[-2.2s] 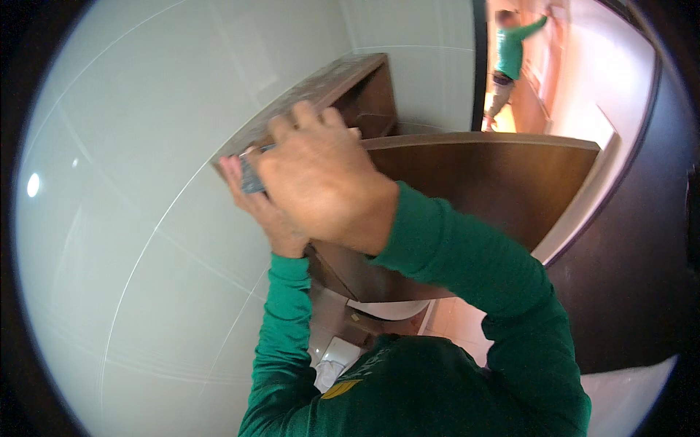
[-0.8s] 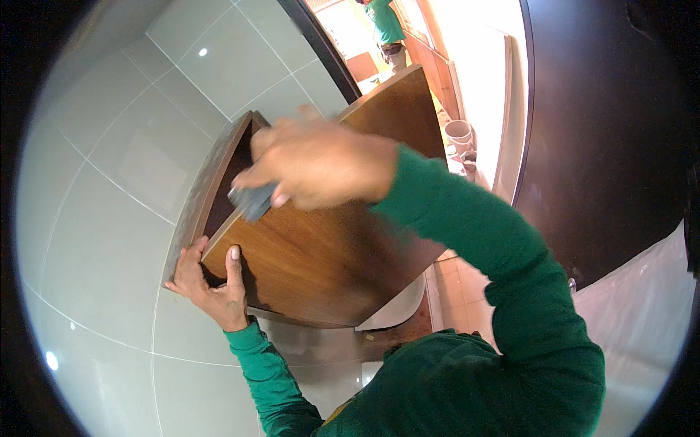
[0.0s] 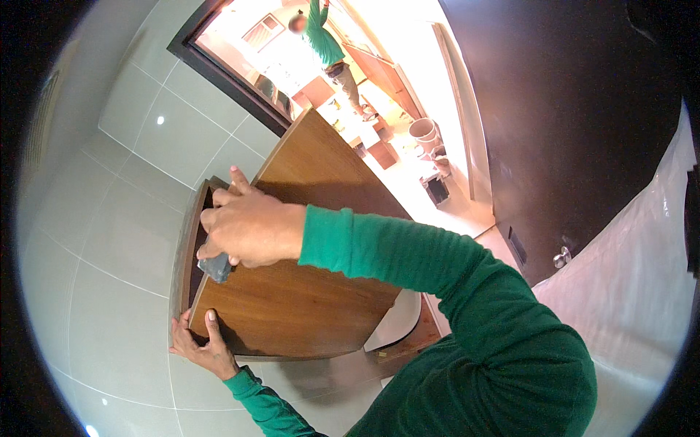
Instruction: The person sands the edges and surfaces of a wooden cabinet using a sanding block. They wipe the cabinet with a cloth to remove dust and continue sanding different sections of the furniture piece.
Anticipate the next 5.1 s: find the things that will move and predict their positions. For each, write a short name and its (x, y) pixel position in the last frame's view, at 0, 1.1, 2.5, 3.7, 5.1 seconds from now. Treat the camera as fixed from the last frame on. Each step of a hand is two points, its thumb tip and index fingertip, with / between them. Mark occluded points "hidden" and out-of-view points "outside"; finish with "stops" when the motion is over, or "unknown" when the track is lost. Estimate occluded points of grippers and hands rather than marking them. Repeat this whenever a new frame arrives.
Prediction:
dark sanding block: (218, 264) (261, 181) (212, 277) (344, 92) (229, 175)
left hand: (207, 313)/(188, 312) (199, 319)/(181, 318) (204, 319)/(185, 317) (213, 320)/(193, 318) (217, 354)/(189, 350)
right hand: (234, 258)/(206, 253) (284, 180)/(252, 172) (227, 268)/(213, 263) (356, 105)/(336, 70) (232, 185)/(232, 161)

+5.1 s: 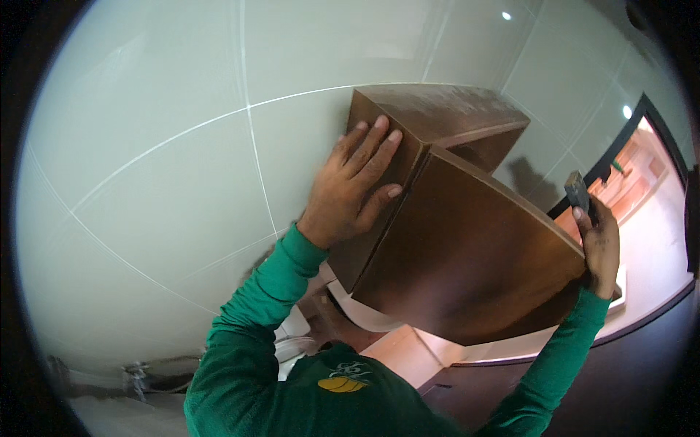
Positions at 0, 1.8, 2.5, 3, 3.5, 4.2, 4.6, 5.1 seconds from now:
dark sanding block: (577, 197) (393, 112) (596, 210) (598, 225) (602, 213) (450, 157) (385, 100) (417, 127)
right hand: (576, 207)/(584, 195) (404, 146)/(393, 98) (609, 195)/(607, 186) (607, 234)/(614, 213) (619, 203)/(611, 192) (452, 198)/(444, 146) (398, 127)/(392, 90) (426, 159)/(422, 116)

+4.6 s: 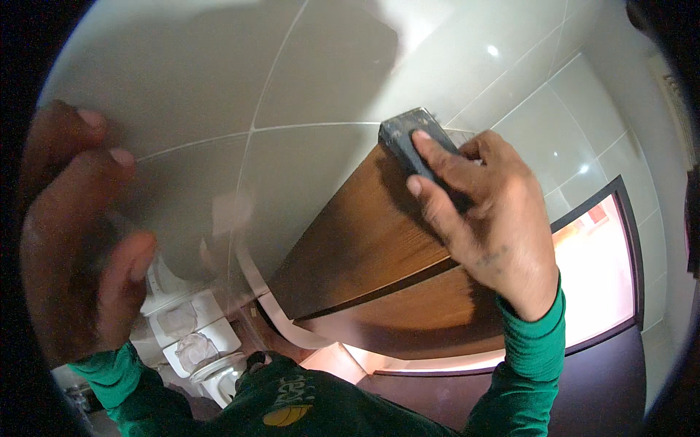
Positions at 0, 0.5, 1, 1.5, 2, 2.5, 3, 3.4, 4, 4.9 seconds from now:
dark sanding block: (422, 153) (458, 204) (483, 237) (446, 194) (417, 153) (418, 151) (462, 218) (447, 185) (440, 165) (483, 242)
left hand: (105, 233)/(88, 159) (96, 261)/(86, 189) (99, 235)/(79, 163) (96, 233)/(78, 165) (101, 232)/(80, 163) (93, 235)/(81, 165) (101, 244)/(84, 177) (77, 219)/(72, 158) (95, 212)/(75, 158) (96, 232)/(66, 167)
right hand: (430, 193)/(434, 144) (462, 245)/(467, 194) (475, 280)/(477, 220) (453, 235)/(451, 179) (428, 205)/(429, 152) (425, 192)/(425, 142) (463, 256)/(465, 203) (452, 211)/(459, 165) (440, 194)/(442, 156) (475, 266)/(483, 214)

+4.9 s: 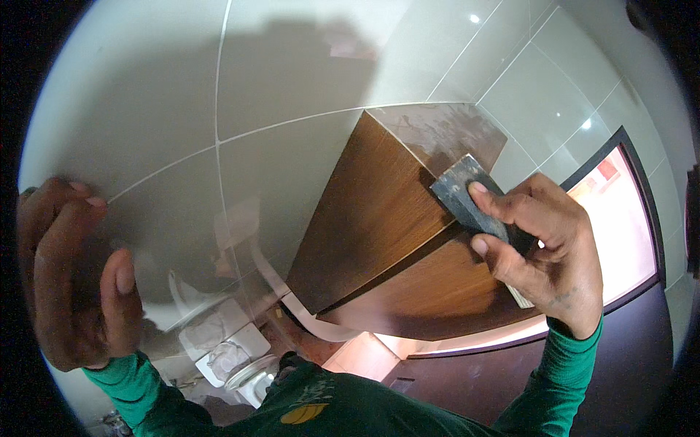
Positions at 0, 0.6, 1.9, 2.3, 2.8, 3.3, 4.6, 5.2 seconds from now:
dark sanding block: (479, 214) (487, 225) (489, 224) (418, 138) (421, 133) (464, 192) (428, 145) (458, 173)
left hand: (112, 250)/(79, 201) (116, 238)/(87, 201) (107, 221)/(87, 207) (115, 213)/(94, 203) (116, 213)/(94, 200) (118, 222)/(92, 199) (127, 222)/(94, 201) (126, 244)/(85, 217)
right hand: (473, 239)/(476, 185) (489, 250)/(493, 204) (495, 252)/(493, 211) (421, 159)/(416, 125) (424, 150)/(417, 116) (471, 203)/(467, 160) (432, 159)/(433, 129) (462, 189)/(456, 150)

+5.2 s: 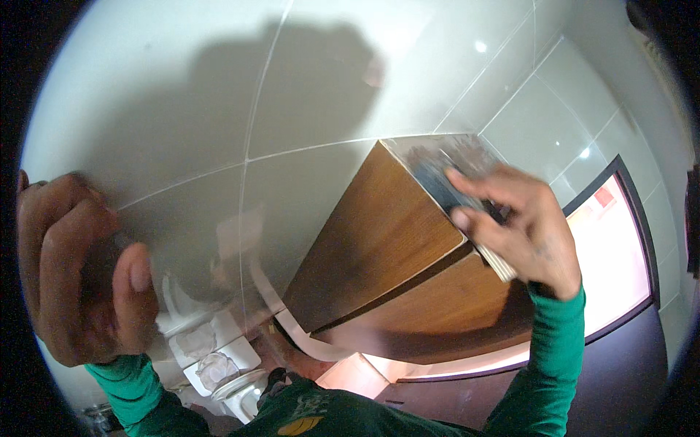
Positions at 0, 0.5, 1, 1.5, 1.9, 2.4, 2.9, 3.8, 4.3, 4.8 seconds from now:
dark sanding block: (459, 202) (456, 205) (442, 179) (440, 183) (435, 182) (434, 173) (436, 183) (448, 195) (450, 192) (435, 177)
left hand: (140, 246)/(99, 213) (146, 238)/(104, 212) (123, 237)/(90, 209) (131, 233)/(96, 205) (149, 221)/(120, 192) (138, 232)/(106, 197) (141, 229)/(109, 200) (112, 234)/(99, 191) (131, 229)/(95, 198) (143, 223)/(113, 195)
right hand: (463, 217)/(459, 180) (459, 219)/(456, 184) (445, 186)/(443, 156) (441, 192)/(440, 158) (431, 192)/(430, 160) (433, 180)/(433, 159) (439, 194)/(439, 171) (449, 208)/(449, 178) (449, 203)/(451, 173) (437, 197)/(437, 166)

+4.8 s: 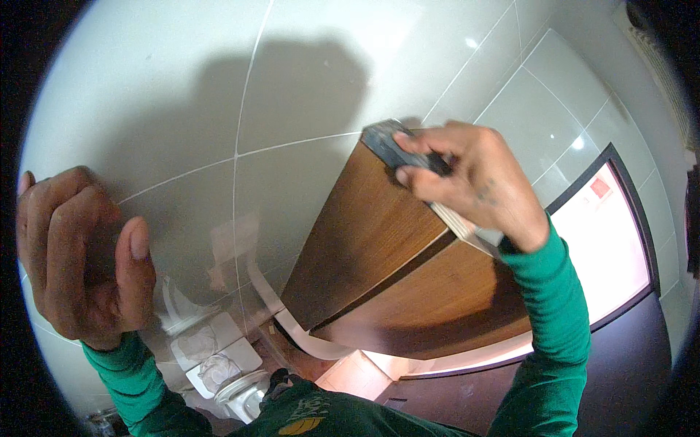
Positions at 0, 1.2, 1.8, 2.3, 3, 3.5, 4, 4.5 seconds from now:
dark sanding block: (411, 162) (534, 231) (542, 228) (551, 223) (563, 217) (535, 220) (547, 229) (538, 284)
white cloth: (218, 370) (218, 370) (218, 370) (218, 370) (221, 375) (280, 378) (475, 352) (515, 339)
left hand: (129, 225)/(100, 200) (339, 178)/(382, 148) (240, 328)/(246, 319) (223, 433)/(208, 428) (211, 359)/(196, 359) (251, 376)/(223, 353) (446, 352)/(484, 325) (508, 337)/(540, 303)
right hand: (414, 182)/(413, 151) (556, 216)/(535, 206) (550, 228)/(545, 208) unknown

